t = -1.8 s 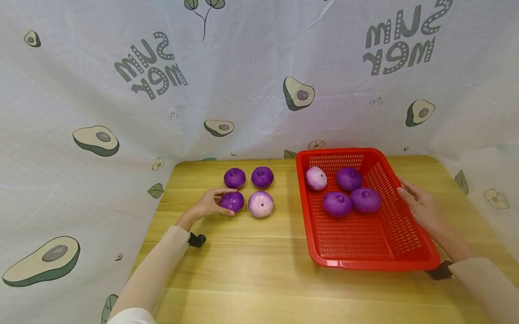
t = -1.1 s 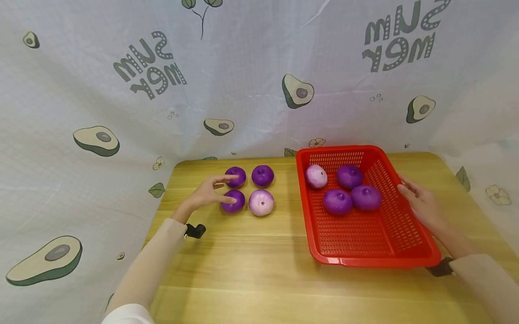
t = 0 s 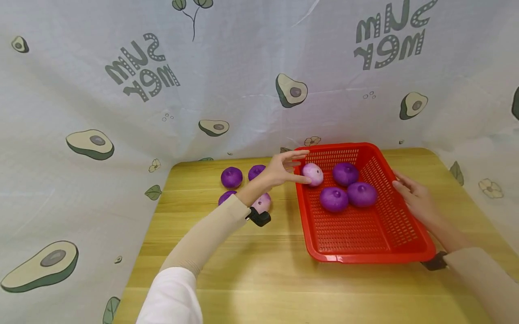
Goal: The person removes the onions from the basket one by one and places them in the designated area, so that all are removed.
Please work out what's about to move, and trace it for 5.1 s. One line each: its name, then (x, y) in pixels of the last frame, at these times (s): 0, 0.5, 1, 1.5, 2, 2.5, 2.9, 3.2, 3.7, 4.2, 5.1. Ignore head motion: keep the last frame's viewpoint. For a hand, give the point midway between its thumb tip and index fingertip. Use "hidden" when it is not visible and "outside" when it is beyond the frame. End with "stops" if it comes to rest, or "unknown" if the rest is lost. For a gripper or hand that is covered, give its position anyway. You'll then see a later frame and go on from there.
purple onion: (334, 200) (334, 200) (334, 200) (334, 200) (334, 200) (337, 200) (338, 195) (334, 190) (317, 180) (281, 173) (221, 171)
left hand: (319, 166) (344, 174) (354, 178) (354, 189) (354, 196) (357, 197) (359, 192) (355, 186) (335, 175) (296, 167) (231, 166)

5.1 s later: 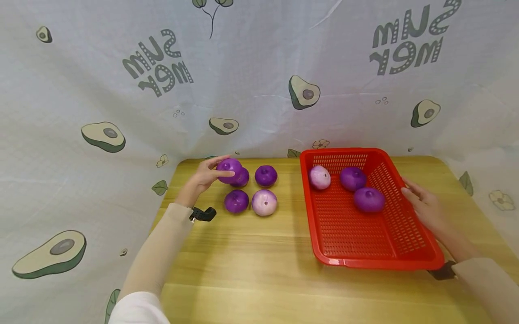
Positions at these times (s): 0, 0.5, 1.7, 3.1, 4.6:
purple onion: (230, 170) (211, 174) (211, 175) hidden (213, 175)
left hand: (240, 165) (221, 168) (220, 169) (269, 141) (376, 169)

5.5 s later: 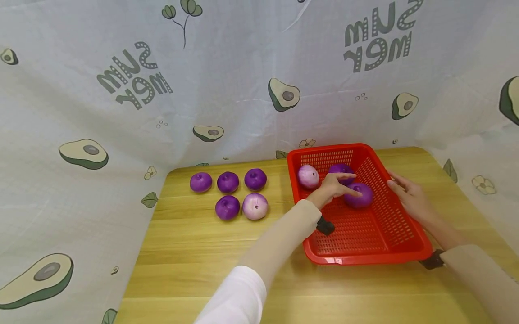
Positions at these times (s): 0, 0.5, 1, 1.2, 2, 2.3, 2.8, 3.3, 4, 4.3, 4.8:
light purple onion: (358, 195) (359, 196) (359, 198) (360, 198) (362, 186) (351, 181) (322, 174) (287, 171) (237, 173) (221, 178) (199, 187)
left hand: (371, 186) (376, 194) (377, 196) (377, 196) (377, 182) (366, 176) (338, 170) (302, 165) (249, 168) (232, 173) (210, 183)

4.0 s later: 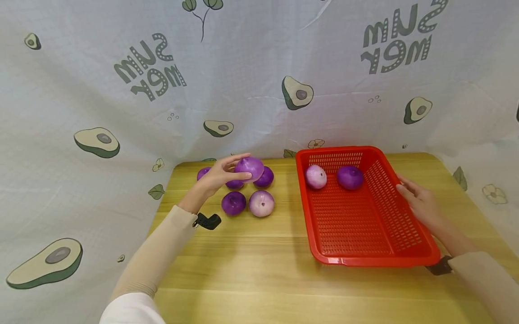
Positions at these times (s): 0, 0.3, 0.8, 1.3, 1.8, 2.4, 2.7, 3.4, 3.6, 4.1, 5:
light purple onion: (250, 169) (233, 174) (210, 181) (206, 193) (205, 197) stops
left hand: (259, 165) (242, 169) (218, 179) (216, 189) (214, 194) (212, 192) (212, 185) (248, 157) (267, 151) (317, 147) (364, 168)

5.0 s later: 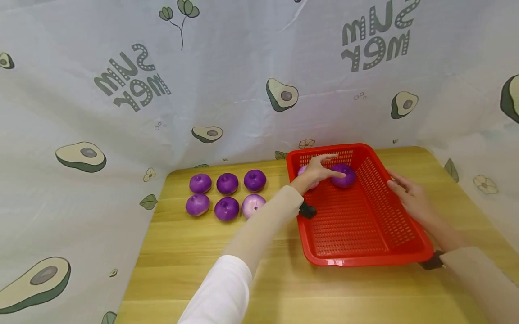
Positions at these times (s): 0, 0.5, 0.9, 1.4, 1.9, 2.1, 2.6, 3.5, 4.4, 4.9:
dark purple onion: (342, 176) (342, 176) (343, 176) (346, 177) (349, 178) (349, 177) (350, 179) (353, 168) (299, 170) (267, 183)
left hand: (353, 165) (355, 168) (355, 171) (360, 176) (363, 176) (362, 176) (364, 177) (368, 163) (309, 165) (276, 179)

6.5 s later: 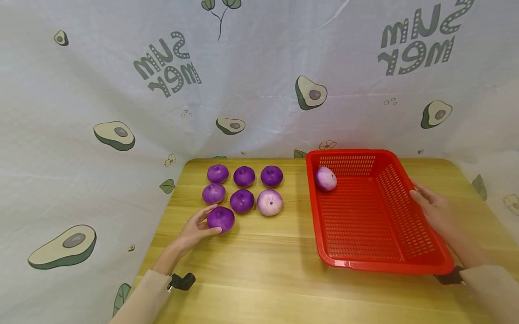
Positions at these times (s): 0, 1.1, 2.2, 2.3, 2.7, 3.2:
left hand: (227, 219) (222, 222) (254, 176) (262, 171) (292, 161) (321, 156)

